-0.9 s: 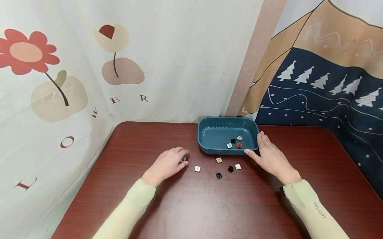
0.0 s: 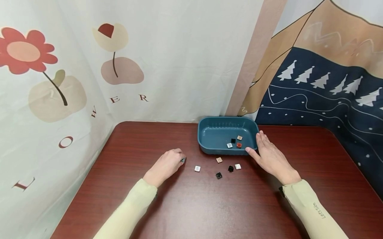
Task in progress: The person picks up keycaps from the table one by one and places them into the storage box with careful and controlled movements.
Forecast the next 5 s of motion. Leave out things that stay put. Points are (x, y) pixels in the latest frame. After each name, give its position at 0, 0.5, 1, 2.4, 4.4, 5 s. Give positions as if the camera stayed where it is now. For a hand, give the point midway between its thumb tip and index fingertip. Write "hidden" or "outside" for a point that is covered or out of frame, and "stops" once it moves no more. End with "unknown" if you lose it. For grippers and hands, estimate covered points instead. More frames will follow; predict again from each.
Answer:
gray keycap: (184, 160) (184, 160) (198, 151) (215, 139) stops
left hand: (176, 163) (177, 162) (194, 153) (211, 139) (198, 169) (196, 174)

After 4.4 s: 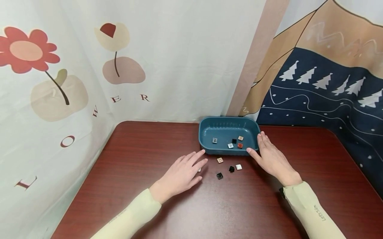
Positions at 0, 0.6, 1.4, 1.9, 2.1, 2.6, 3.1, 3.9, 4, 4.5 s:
left hand: (199, 169) (197, 174) (189, 173) (188, 172) (188, 172) (193, 165) (198, 156) (212, 140) (213, 139) (218, 138)

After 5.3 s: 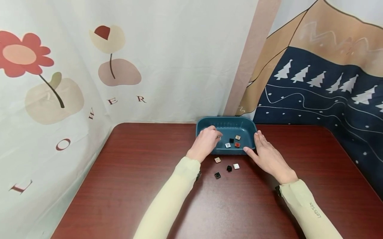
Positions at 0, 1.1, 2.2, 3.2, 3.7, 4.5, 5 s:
left hand: (216, 138) (216, 136) (225, 161) (223, 181) (215, 181) (210, 180) (209, 169)

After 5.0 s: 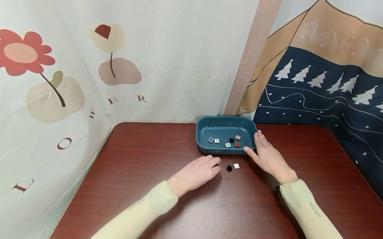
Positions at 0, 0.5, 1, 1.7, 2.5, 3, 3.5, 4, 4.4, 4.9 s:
left hand: (209, 169) (210, 153) (211, 143) (212, 138) (211, 140) (212, 137) (219, 138) (229, 147) (235, 159) (235, 169)

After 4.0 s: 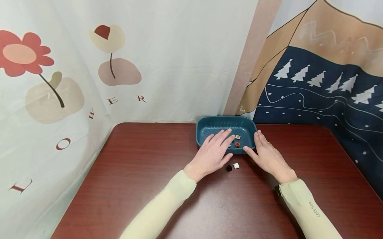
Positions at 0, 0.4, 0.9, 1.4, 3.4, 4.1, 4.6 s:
left hand: (229, 146) (235, 159) (235, 169) (232, 171) (215, 173) (212, 163) (206, 153)

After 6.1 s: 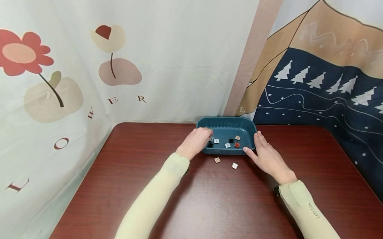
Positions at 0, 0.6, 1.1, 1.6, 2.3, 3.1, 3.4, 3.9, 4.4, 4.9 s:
left hand: (207, 137) (210, 139) (219, 145) (227, 155) (235, 166) (238, 171) (234, 171) (229, 172) (226, 173) (226, 175)

